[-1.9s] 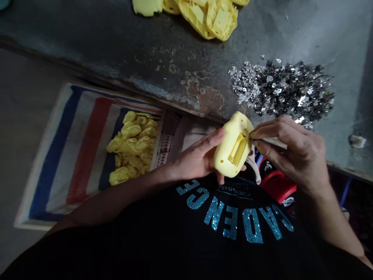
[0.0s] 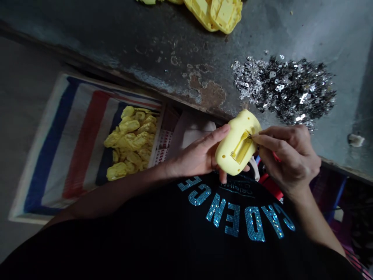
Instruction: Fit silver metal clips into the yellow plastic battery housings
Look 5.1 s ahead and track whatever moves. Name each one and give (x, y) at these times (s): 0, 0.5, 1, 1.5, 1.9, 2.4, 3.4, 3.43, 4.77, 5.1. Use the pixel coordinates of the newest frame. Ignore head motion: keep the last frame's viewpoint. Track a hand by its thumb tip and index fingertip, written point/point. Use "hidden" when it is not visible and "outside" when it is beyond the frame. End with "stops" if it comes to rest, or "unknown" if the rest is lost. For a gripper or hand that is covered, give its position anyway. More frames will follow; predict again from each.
yellow plastic battery housing: (238, 142) (238, 143) (243, 142) (250, 148) (224, 121) (217, 113) (225, 117) (225, 117) (237, 144) (237, 143)
small silver metal clip: hidden hidden hidden hidden hidden (252, 100) (253, 131) (253, 131) (246, 133) (243, 134)
left hand: (236, 127)/(257, 134) (235, 125)/(256, 132) (245, 142)/(251, 128) (247, 157)/(243, 148) (211, 121)/(231, 109) (208, 115)/(222, 103) (216, 117)/(231, 111) (217, 118)/(231, 111) (230, 136)/(245, 126) (231, 139)/(242, 127)
right hand: (259, 144)/(251, 138) (257, 145)/(246, 140) (249, 141)/(253, 112) (256, 149)/(269, 125) (260, 111)/(253, 106) (258, 106)/(251, 103) (257, 131)/(254, 131) (256, 132)/(254, 132) (248, 133)/(250, 139) (247, 136)/(245, 136)

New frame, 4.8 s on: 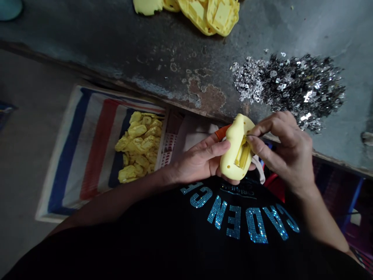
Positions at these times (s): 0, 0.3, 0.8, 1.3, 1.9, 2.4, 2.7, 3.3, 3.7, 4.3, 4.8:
yellow plastic battery housing: (237, 148) (237, 147) (234, 148) (238, 145) (179, 124) hidden hidden hidden hidden hidden hidden
yellow plastic battery housing: (223, 14) (223, 14) (223, 14) (223, 14) (223, 14) (225, 4) (209, 123) (225, 146) (230, 148) (234, 148) (238, 149)
small silver metal clip: hidden hidden hidden hidden hidden hidden hidden hidden (286, 133) (284, 138) (299, 132)
left hand: (229, 140)/(245, 129) (230, 143)/(243, 129) (223, 134)/(251, 130) (239, 161)/(242, 127) (165, 132)/(179, 129) (135, 128)/(132, 117) (168, 102)/(208, 114) (231, 121)/(239, 138) (237, 121)/(242, 139) (244, 121)/(245, 140) (247, 123)/(250, 142)
right hand: (248, 136)/(251, 142) (248, 139)/(246, 139) (251, 144)/(240, 141) (240, 144)/(243, 112) (190, 111)/(178, 81) (238, 15)/(235, 15) (249, 111)/(241, 116) (302, 135)/(297, 135) (291, 134)/(284, 135) (287, 138)/(286, 138) (300, 137)/(296, 137)

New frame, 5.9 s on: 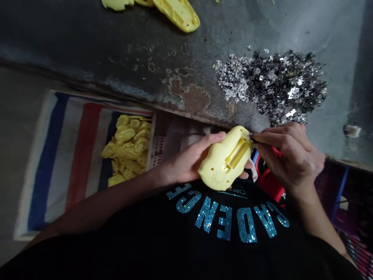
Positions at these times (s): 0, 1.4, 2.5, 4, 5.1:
yellow plastic battery housing: (226, 159) (226, 161) (227, 164) (223, 160) (173, 101)
small silver metal clip: (251, 137) (247, 143) (241, 139) hidden hidden
left hand: (224, 130)/(251, 150) (229, 131)/(252, 141) (229, 134)/(251, 133) (224, 140)/(241, 133) (187, 144)/(182, 90)
right hand: (253, 142)/(253, 140) (256, 148)/(246, 145) (245, 138)/(245, 142) (236, 149)/(243, 133) (236, 118)/(232, 114)

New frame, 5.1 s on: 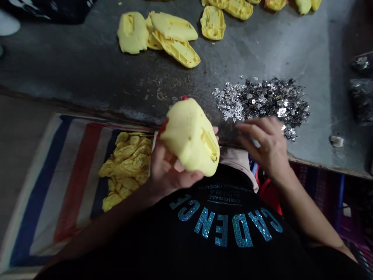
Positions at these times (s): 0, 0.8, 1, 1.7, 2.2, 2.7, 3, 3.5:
yellow plastic battery housing: (191, 138) (205, 142) (206, 143) (207, 146) (212, 146) (225, 159) (228, 165) (229, 165)
small silver metal clip: hidden hidden hidden hidden (240, 136) (236, 153) (237, 156) (239, 157)
left hand: (196, 164)/(188, 116) (197, 144)/(211, 128) (200, 147)/(211, 129) (202, 152)/(213, 129) (199, 138)/(224, 134) (212, 150)/(238, 146) (216, 152)/(243, 149) (220, 151)/(246, 152)
right hand: (235, 136)/(231, 132) (240, 120)/(238, 121) (244, 122)/(239, 122) (241, 130)/(241, 134) (243, 136)/(242, 137) (240, 155)/(237, 157) (242, 159)/(238, 160) (246, 158)/(241, 159)

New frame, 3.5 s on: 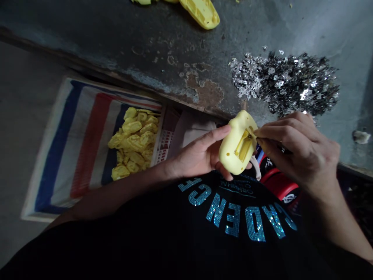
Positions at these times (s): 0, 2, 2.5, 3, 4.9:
yellow plastic battery housing: (238, 143) (225, 111) (216, 122) (208, 132) hidden
small silver metal clip: hidden hidden hidden (255, 116) (276, 137)
right hand: (258, 138)/(254, 136) (242, 148)/(261, 114) (250, 102)/(245, 100) (264, 115)/(258, 115) (271, 136)/(270, 140)

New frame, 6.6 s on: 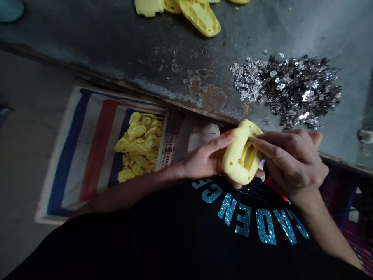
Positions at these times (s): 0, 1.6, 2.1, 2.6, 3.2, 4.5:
yellow plastic battery housing: (243, 152) (110, 144) hidden hidden hidden hidden
yellow plastic battery housing: outside outside (202, 5) (210, 153) (217, 143) (243, 149)
small silver metal clip: hidden hidden hidden hidden (290, 128) (296, 141)
right hand: (261, 147)/(248, 140) (201, 4)/outside (213, 48)/outside (234, 162)/(215, 149) (294, 130)/(286, 128) (290, 145)/(294, 142)

